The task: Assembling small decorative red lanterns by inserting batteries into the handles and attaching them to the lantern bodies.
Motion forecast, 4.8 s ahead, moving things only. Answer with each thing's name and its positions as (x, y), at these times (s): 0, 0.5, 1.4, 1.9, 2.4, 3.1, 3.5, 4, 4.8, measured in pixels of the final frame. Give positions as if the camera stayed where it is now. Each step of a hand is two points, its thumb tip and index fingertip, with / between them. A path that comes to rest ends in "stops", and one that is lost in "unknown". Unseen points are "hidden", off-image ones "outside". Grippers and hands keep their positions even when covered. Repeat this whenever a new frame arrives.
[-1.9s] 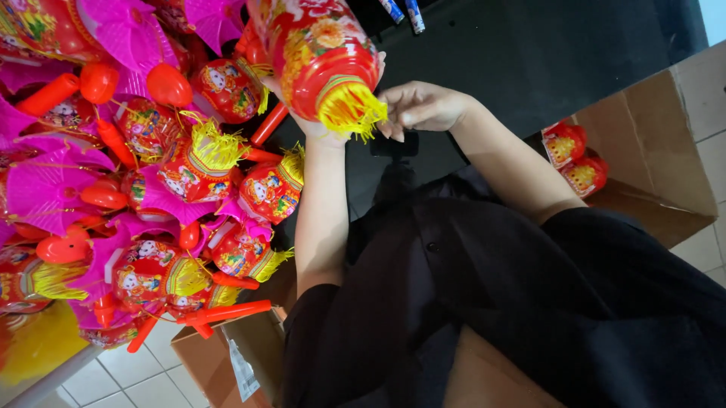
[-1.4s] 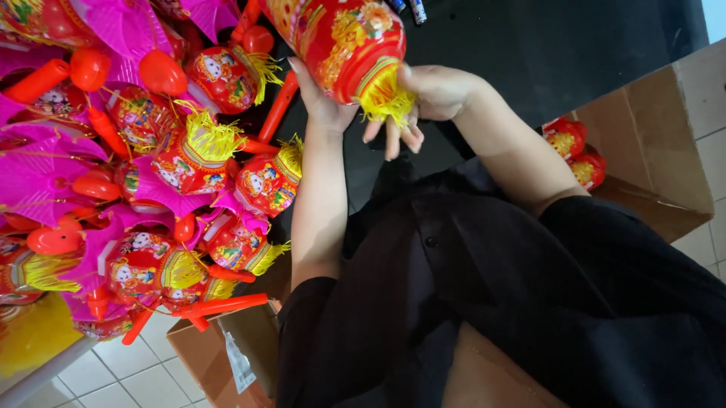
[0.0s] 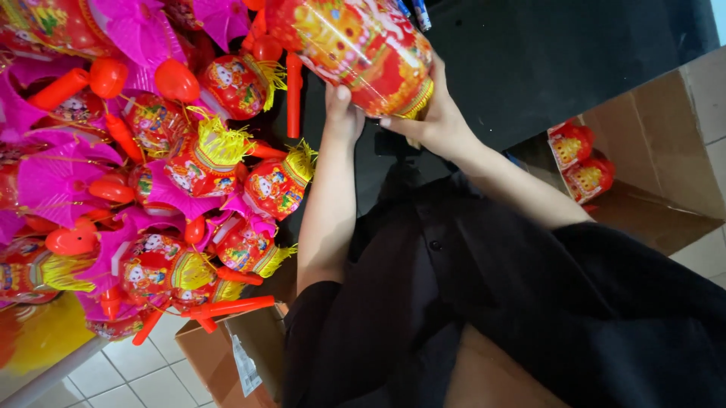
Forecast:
large red lantern with yellow tassel: (354, 54) (350, 86) (333, 76) (356, 66) (341, 63) (286, 75) stops
red tubular lantern handle: (294, 91) (338, 73) (416, 40) (408, 59) (401, 66) (405, 63) (423, 67) (407, 70) (406, 58)
left hand: (345, 91)/(351, 44) (347, 81)/(355, 34) (311, 121)/(327, 85) (326, 105)/(319, 71) (342, 116)/(300, 69) (434, 129)/(431, 108) (392, 43)/(391, 22) (376, 52)/(378, 33) (363, 40)/(372, 40)
right hand: (386, 120)/(412, 53) (424, 97)/(442, 21) (434, 36)/(387, 45) (412, 56)/(390, 34) (404, 60)/(381, 36) (406, 77)/(387, 38) (412, 65)/(397, 37) (421, 70)/(411, 77) (427, 61)/(436, 69)

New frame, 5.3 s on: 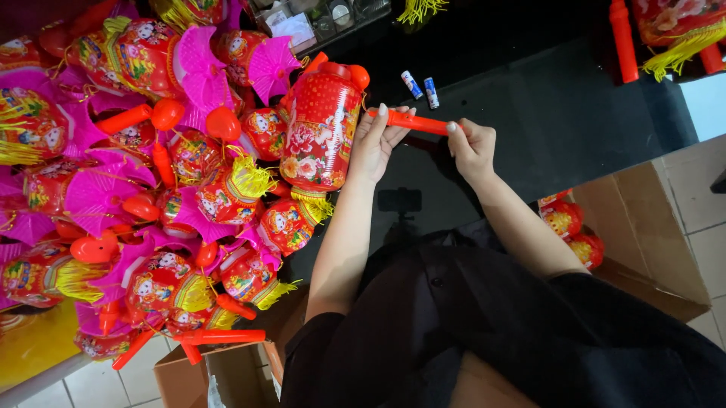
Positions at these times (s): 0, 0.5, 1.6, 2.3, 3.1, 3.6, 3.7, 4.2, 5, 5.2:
red tubular lantern handle: (420, 124) (421, 124) (425, 124) (426, 121) (414, 111) (386, 131) (387, 132) (392, 136) stops
left hand: (382, 104)/(389, 112) (382, 104)/(391, 108) (387, 106)/(394, 109) (385, 105)/(392, 105) (387, 109)/(388, 110) (377, 111)/(393, 126) stops
right hand: (450, 122)/(451, 151) (453, 120)/(448, 135) (438, 124)/(437, 113) (434, 127)/(439, 113) (434, 127)/(430, 111) (404, 91)/(409, 66) (398, 87)/(403, 64) (410, 80)/(416, 72) (405, 109)/(406, 106) (410, 88)/(409, 84)

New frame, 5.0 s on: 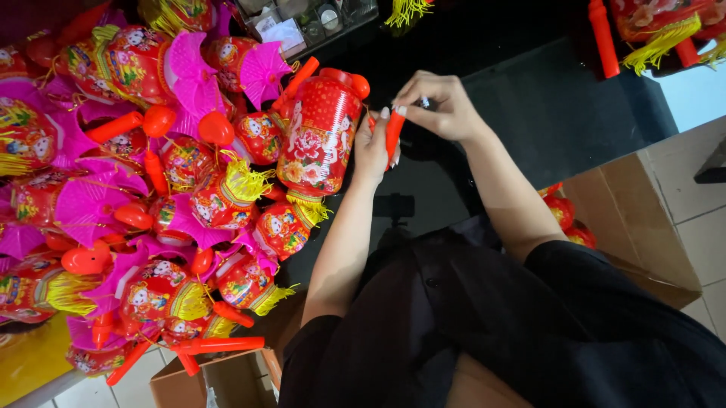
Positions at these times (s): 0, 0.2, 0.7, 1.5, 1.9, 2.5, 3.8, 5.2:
red tubular lantern handle: (392, 136) (388, 133) (390, 132) (397, 134) (402, 135) (414, 118) (410, 130) (409, 133)
blue and white battery: (425, 101) (425, 94) (425, 79) (413, 104) (416, 99) (432, 86) hidden hidden
left hand: (385, 112)/(388, 126) (381, 110)/(384, 125) (383, 109)/(387, 124) (391, 114)/(388, 128) (395, 115)/(392, 128) (385, 111)/(390, 107) (386, 111)/(385, 98) (391, 111)/(389, 100)
right hand: (399, 106)/(400, 102) (402, 85)/(401, 81) (421, 78)/(421, 71) (409, 107)/(396, 96) (407, 108)/(401, 92) (411, 118)/(408, 106) (402, 136)/(408, 120) (400, 137)/(405, 121)

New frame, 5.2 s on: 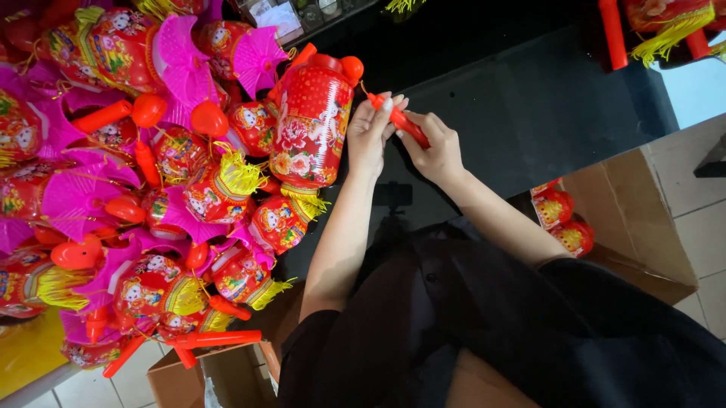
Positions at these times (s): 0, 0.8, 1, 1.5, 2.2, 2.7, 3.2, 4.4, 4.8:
right hand: (400, 132)/(406, 116) (410, 125)/(410, 119) (410, 132)/(411, 124) (408, 133)/(413, 122) (414, 116)/(401, 133) (415, 122)/(404, 126) (404, 131)/(406, 120) (399, 133)/(404, 121) (408, 128)/(407, 122)

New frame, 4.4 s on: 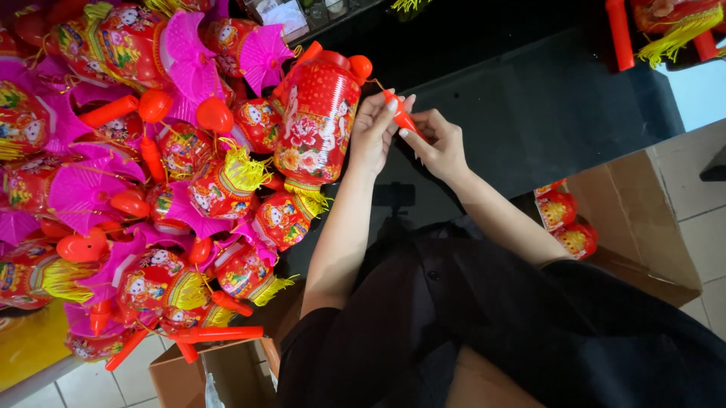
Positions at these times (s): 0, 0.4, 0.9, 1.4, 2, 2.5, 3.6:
red tubular lantern handle: (408, 125) (408, 121) (418, 124) (427, 137) stops
left hand: (394, 103)/(393, 91) (400, 106)/(393, 94) (406, 109)/(398, 93) (411, 117)/(402, 94) (405, 113)/(401, 87) (409, 113)/(405, 88) (405, 108)/(403, 85)
right hand: (402, 131)/(407, 119) (410, 126)/(410, 120) (411, 125)/(412, 115) (421, 120)/(419, 130) (422, 109)/(411, 136) (424, 116)/(414, 141) (417, 123)/(414, 118)

